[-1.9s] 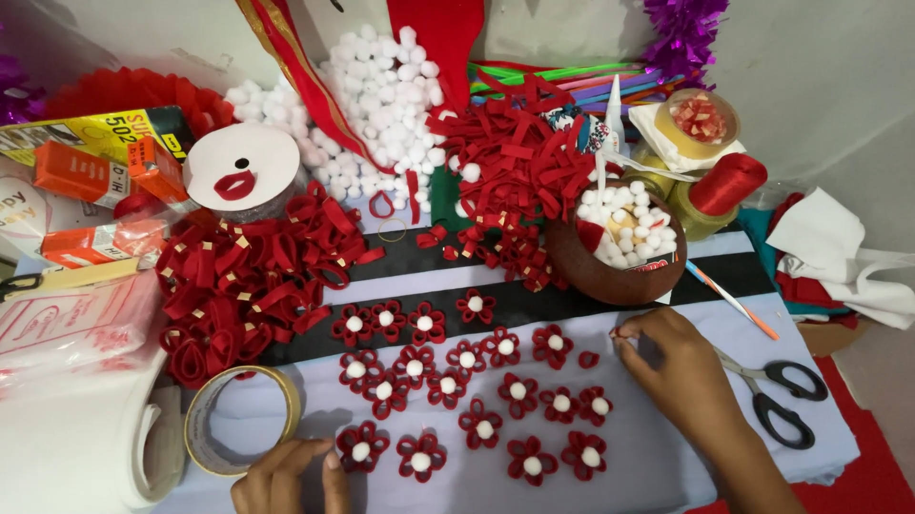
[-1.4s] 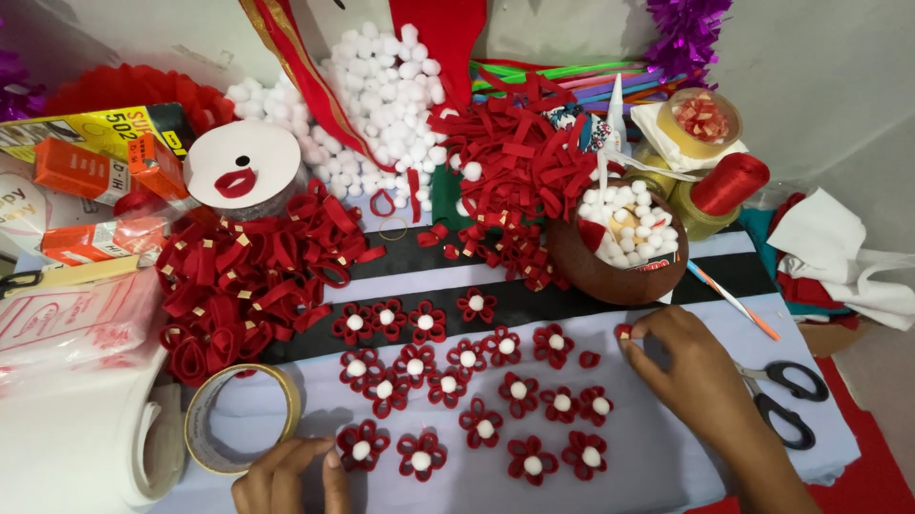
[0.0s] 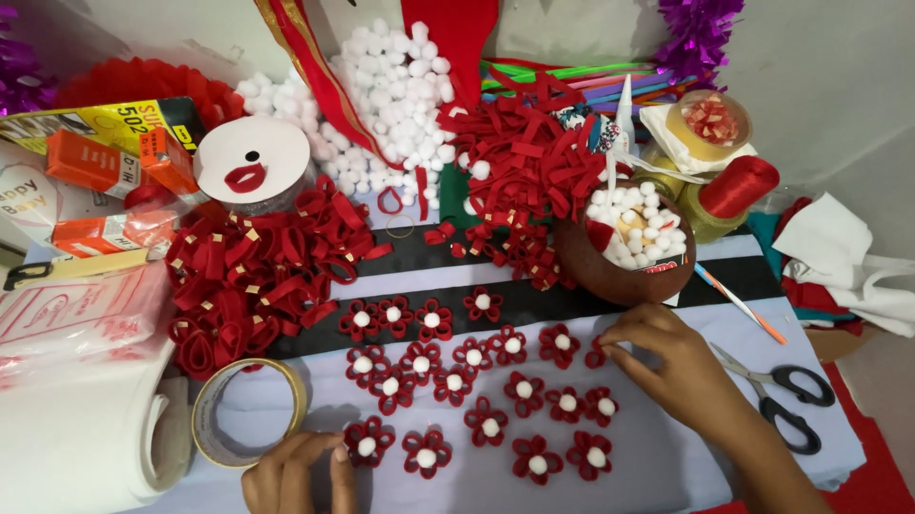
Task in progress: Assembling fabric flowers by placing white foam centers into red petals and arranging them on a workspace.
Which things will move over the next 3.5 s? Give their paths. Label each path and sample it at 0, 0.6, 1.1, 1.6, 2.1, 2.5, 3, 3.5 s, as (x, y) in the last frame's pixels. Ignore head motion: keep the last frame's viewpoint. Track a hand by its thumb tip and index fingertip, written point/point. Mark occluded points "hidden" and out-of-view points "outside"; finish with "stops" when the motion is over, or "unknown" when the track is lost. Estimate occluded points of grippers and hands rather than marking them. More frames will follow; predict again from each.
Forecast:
left hand: (339, 442)/(338, 434) (340, 443)/(340, 433) (341, 442)/(339, 433) (340, 442)/(340, 435) (343, 439)/(343, 432) (343, 439)/(347, 431) (352, 432)/(359, 428) (354, 430)/(359, 425)
right hand: (610, 351)/(600, 344) (599, 364)/(595, 355) (608, 360)/(604, 366) (614, 362)/(602, 356) (637, 369)/(622, 346) (560, 284)/(557, 280) (517, 255)/(503, 242) (532, 254)/(532, 260)

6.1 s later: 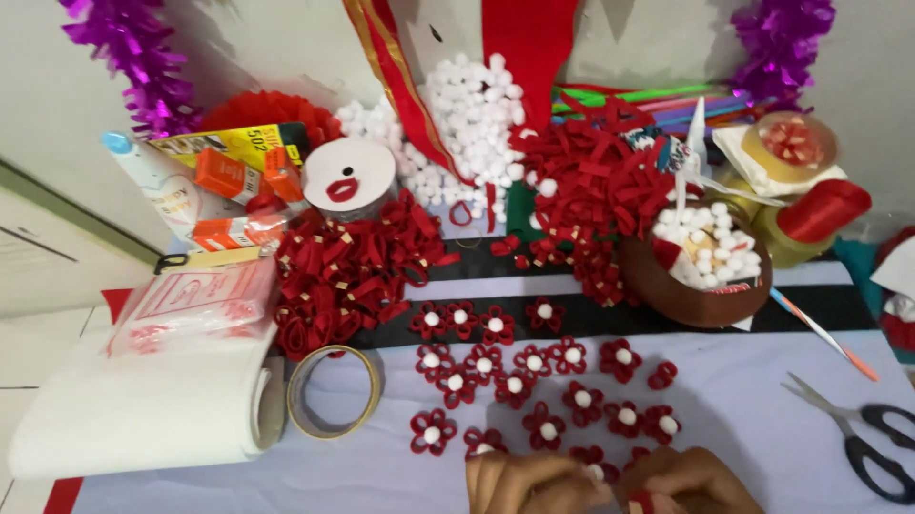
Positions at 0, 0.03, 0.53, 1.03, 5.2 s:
red fabric petal loop: (640, 503) (640, 505) (686, 510) (683, 509) (682, 391)
left hand: (645, 495)/(598, 492) (648, 495)/(605, 493) (672, 500)/(660, 504) (650, 482)/(661, 502) (433, 488)/(444, 482)
right hand: (656, 509)/(649, 490) (656, 511)/(650, 496) outside/(678, 511) outside (732, 393)/(719, 380)

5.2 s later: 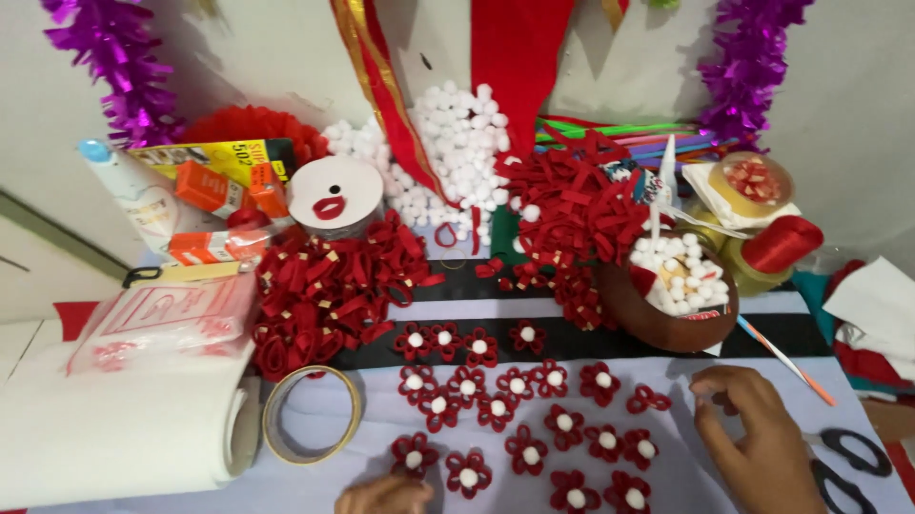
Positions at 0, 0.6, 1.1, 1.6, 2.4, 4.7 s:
red fabric petal loop: hidden hidden (556, 330) outside outside (572, 444)
left hand: (416, 501)/(427, 495) (353, 470)/(365, 467) (362, 456)/(376, 459) (583, 504)/(579, 513) outside (545, 485)/(542, 440)
right hand: (704, 401)/(692, 389) (507, 302)/(502, 280) (561, 339)/(557, 322) outside outside (599, 444)/(595, 444)

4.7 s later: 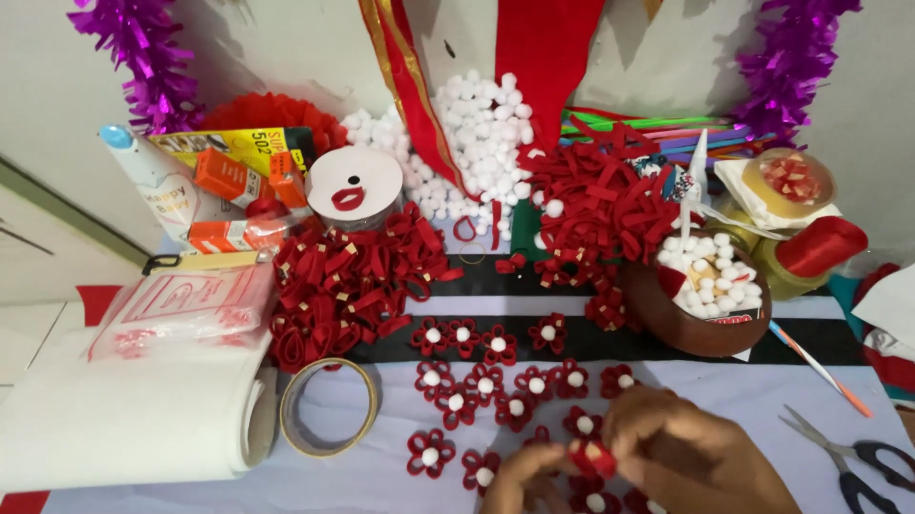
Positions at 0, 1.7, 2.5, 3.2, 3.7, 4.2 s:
red fabric petal loop: (592, 457) hidden outside outside outside (724, 462)
left hand: (562, 498)/(559, 449) (552, 498)/(554, 503) outside outside outside outside
right hand: (623, 460)/(618, 459) (598, 290)/(598, 286) outside outside outside (721, 479)/(710, 446)

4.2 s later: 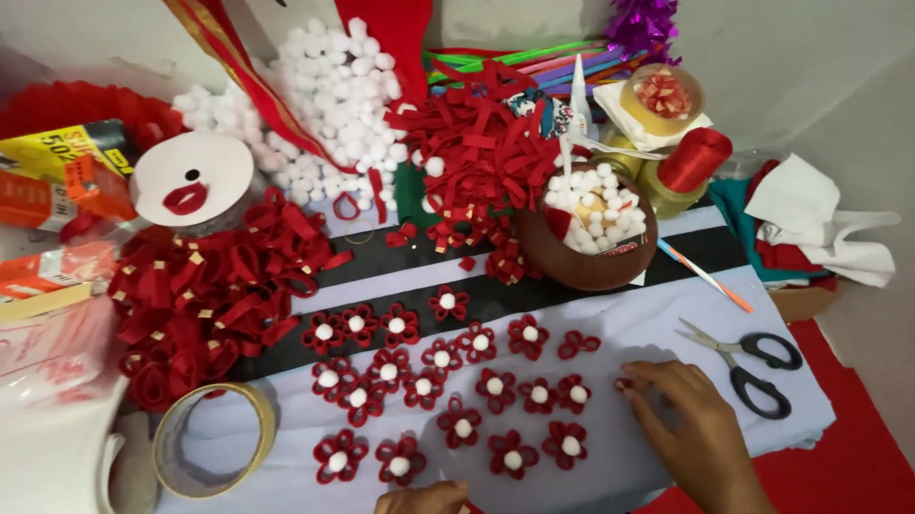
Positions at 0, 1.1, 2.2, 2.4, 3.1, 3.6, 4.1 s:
red fabric petal loop: (623, 384) (590, 361) stops
red fabric petal loop: (465, 508) (465, 511) outside (531, 513) (532, 478) (545, 513) outside
left hand: (462, 502)/(468, 487) (452, 502)/(467, 492) outside/(492, 483) (512, 500)/(500, 498) (538, 507)/(549, 504) (536, 502)/(541, 486) (534, 508)/(542, 493)
right hand: (630, 397)/(619, 368) (596, 376)/(595, 369) outside/(542, 479) outside (561, 503)/(565, 485) outside/(566, 500) (568, 513)/(571, 513)

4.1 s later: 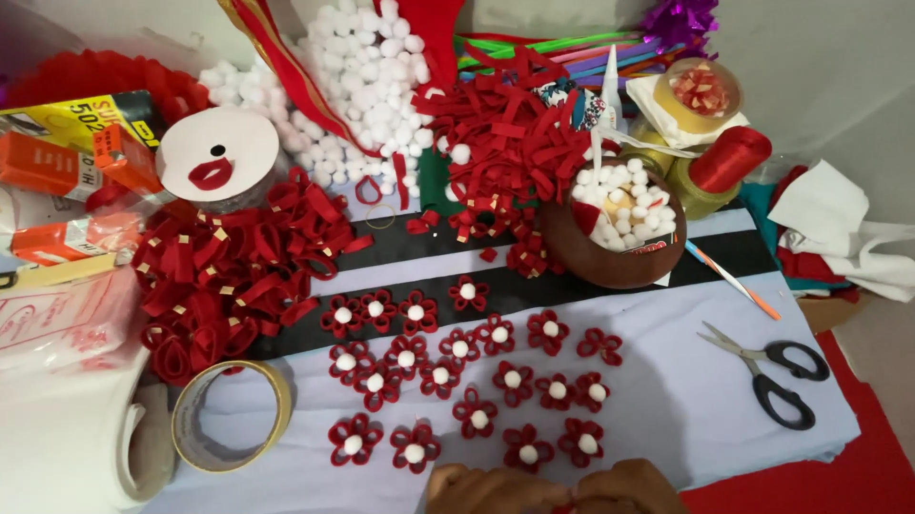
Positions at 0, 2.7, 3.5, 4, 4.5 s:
red fabric petal loop: (565, 507) (591, 366) stops
white foam ball: hidden hidden (643, 252) (608, 355) (598, 349)
right hand: (579, 507)/(581, 507) (672, 257)/(670, 253) (639, 258)/(636, 248) (606, 365)/(600, 349) (606, 362)/(598, 340)

